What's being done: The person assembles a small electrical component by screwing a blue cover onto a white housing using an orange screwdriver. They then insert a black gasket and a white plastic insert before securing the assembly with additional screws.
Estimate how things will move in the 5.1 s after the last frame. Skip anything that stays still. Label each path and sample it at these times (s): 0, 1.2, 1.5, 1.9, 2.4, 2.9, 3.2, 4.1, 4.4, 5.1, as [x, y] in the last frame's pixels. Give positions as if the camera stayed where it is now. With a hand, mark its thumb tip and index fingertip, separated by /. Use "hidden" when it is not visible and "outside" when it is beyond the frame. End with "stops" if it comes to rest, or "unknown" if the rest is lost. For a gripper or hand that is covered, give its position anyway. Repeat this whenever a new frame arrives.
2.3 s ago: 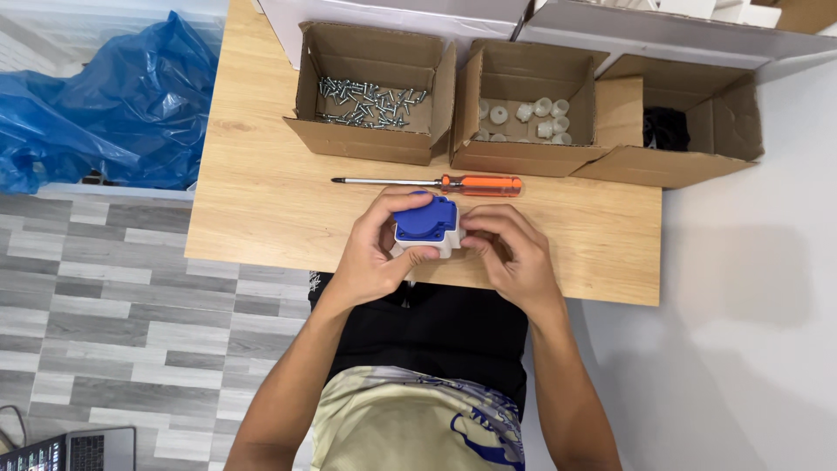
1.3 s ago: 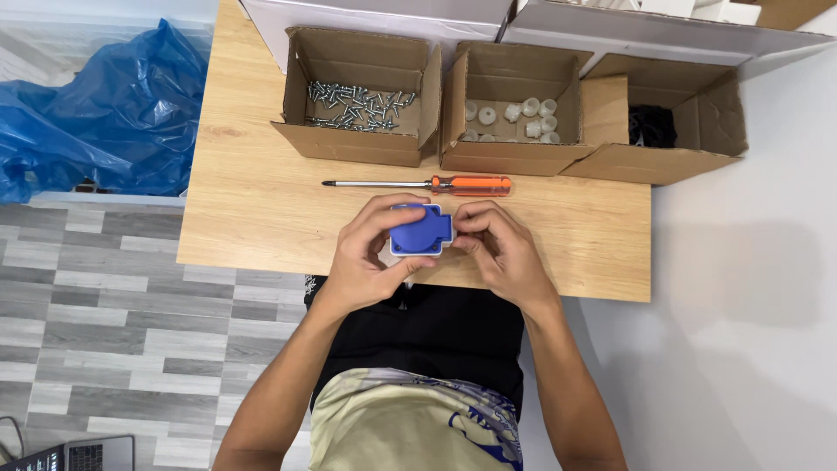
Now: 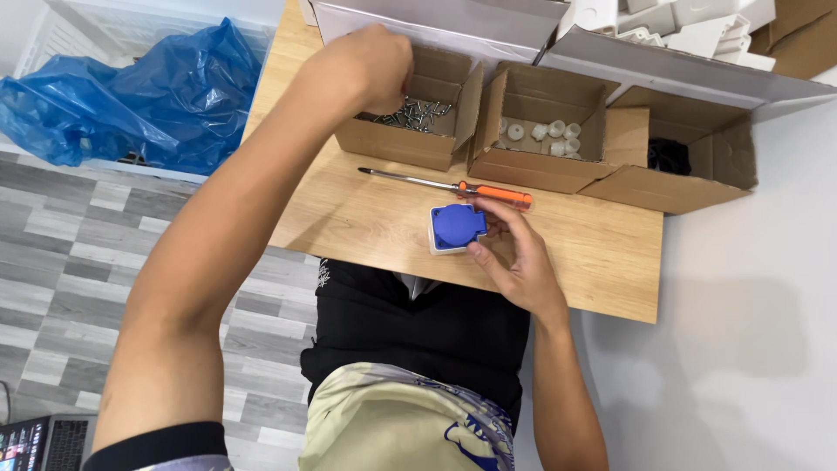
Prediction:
orange-handled screwdriver: [462, 188] [462, 188] [462, 188] [462, 188] [462, 188] [462, 188] [461, 189] [598, 135] [554, 141] [519, 140]
small silver screw: hidden hidden [431, 194] [449, 211] [454, 214] [453, 213] [450, 215] [448, 217] [449, 215] [429, 212]
left hand: [381, 91]/[386, 87] [436, 137]/[449, 135] [432, 196]/[436, 188] [442, 212]/[445, 212] [447, 216]/[454, 220] [453, 240]/[450, 198] [465, 267]/[456, 200] [460, 266]/[448, 210] stops
right hand: [471, 246]/[478, 201] [425, 254]/[475, 206] [466, 269]/[473, 192] [444, 264]/[476, 193] [441, 264]/[476, 193] [466, 258]/[495, 194] [501, 216]/[507, 181] [739, 103]/[708, 71] [681, 81]/[680, 26] [615, 77]/[631, 7]

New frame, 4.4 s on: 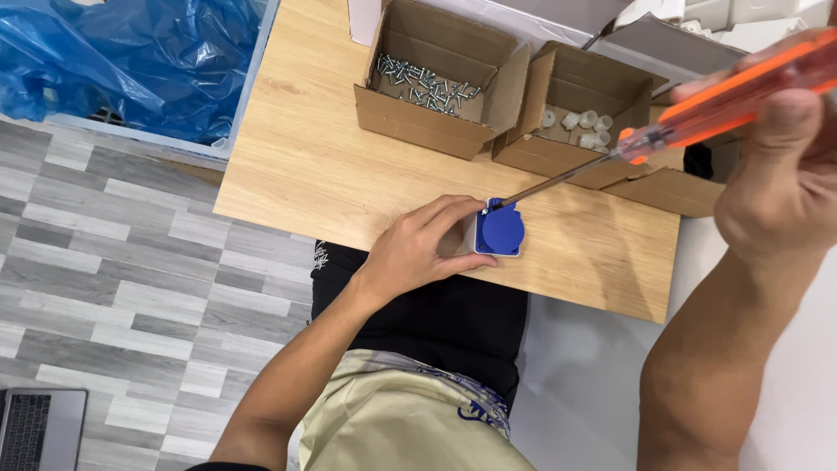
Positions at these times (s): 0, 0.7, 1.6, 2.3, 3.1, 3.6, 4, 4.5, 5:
orange-handled screwdriver: [634, 147] [605, 144] [589, 158] [563, 162] [559, 163] [556, 166] [558, 166] [559, 165] [552, 170]
right hand: [801, 95]/[799, 32] [735, 85]/[769, 6] [726, 119]/[747, 26] [694, 114]/[694, 47] [618, 146]/[676, 53] [676, 116]/[667, 28] [609, 149]/[694, 48] [630, 112]/[645, 52] [601, 149]/[678, 27]

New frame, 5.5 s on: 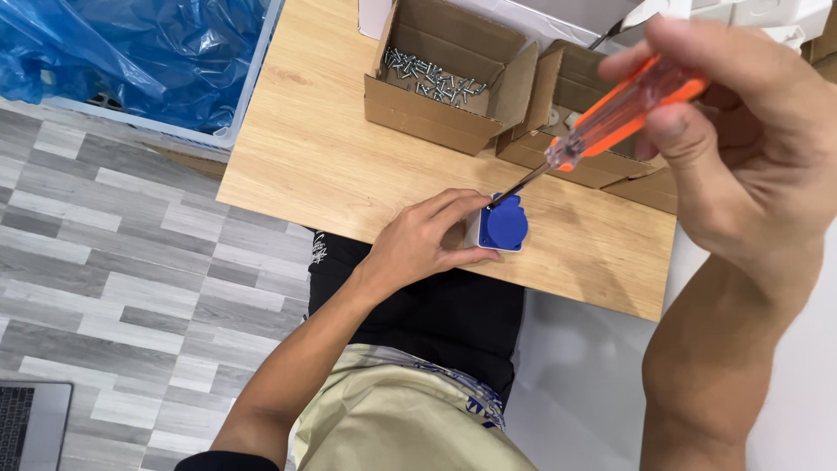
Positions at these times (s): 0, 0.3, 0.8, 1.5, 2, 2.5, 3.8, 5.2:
orange-handled screwdriver: [565, 153] [570, 157] [574, 169] [579, 186] [574, 170] [578, 186] [580, 182] [666, 274]
left hand: [496, 256]/[491, 201] [496, 258]/[492, 201] [498, 263]/[494, 204] [495, 266]/[491, 209] [494, 267]/[490, 207] [494, 266]/[490, 208] [495, 261]/[490, 205] [501, 262]/[474, 210]
right hand: [665, 105]/[666, 30] [630, 120]/[698, 46] [648, 136]/[625, 69] [587, 135]/[701, 94] [602, 143]/[660, 72] [634, 150]/[650, 68] [607, 140]/[671, 66] [754, 220]/[789, 194]

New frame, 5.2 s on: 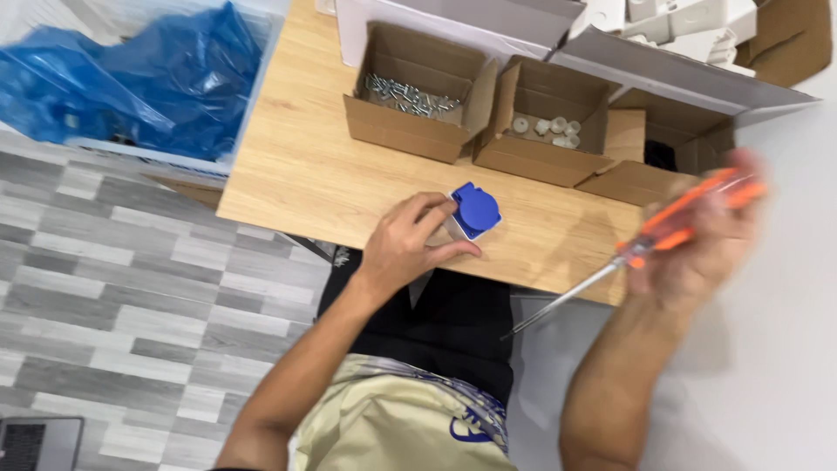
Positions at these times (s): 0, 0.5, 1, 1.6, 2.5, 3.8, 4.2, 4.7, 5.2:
orange-handled screwdriver: [636, 253] [656, 232] [658, 207] [636, 203] [622, 201] [618, 201] [605, 215] [632, 234] [604, 229]
left hand: [481, 253]/[452, 205] [417, 87]/[424, 87] [404, 95]/[404, 89] [480, 125]/[489, 123] [482, 232]/[483, 231] [479, 232]/[478, 229] [482, 236]/[480, 230] stops
right hand: [705, 192]/[736, 167] [672, 265]/[656, 240] [620, 219]/[635, 238] [602, 219]/[619, 237] [590, 217]/[605, 232] [587, 218]/[603, 233] [631, 244]/[648, 231] [725, 247]/[697, 235] [685, 228]/[761, 184]

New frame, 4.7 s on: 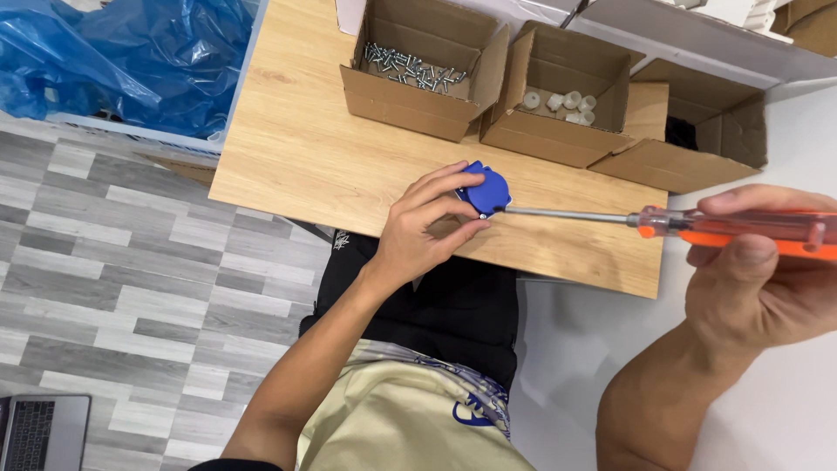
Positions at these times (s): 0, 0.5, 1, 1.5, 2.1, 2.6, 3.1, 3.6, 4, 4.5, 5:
orange-handled screwdriver: [651, 222] [624, 218] [611, 215] [598, 210] [565, 188] [554, 190] [556, 195] stops
right hand: [758, 239]/[723, 224] [716, 218]/[810, 170] [693, 212]/[782, 159] [693, 220]/[763, 142] [627, 186]/[688, 113] [681, 180]/[667, 124] [658, 198]/[660, 130] [620, 200]/[654, 139] [627, 187]/[687, 153] [655, 199]/[681, 142] [662, 201]/[664, 133]

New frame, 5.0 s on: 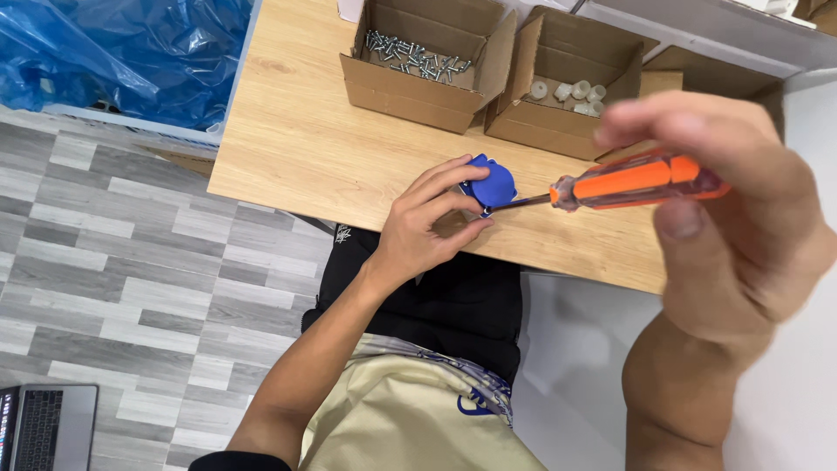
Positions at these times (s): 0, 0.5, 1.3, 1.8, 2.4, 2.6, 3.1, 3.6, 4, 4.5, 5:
right hand: [679, 199]/[683, 126] [613, 191]/[709, 129] [592, 176]/[693, 115] [624, 180]/[728, 106] [628, 193]/[697, 131] [589, 199]/[696, 109] [621, 192]/[682, 116] [587, 177]/[682, 110] [582, 206]/[689, 129] [609, 197]/[672, 129] [577, 196]/[699, 120]

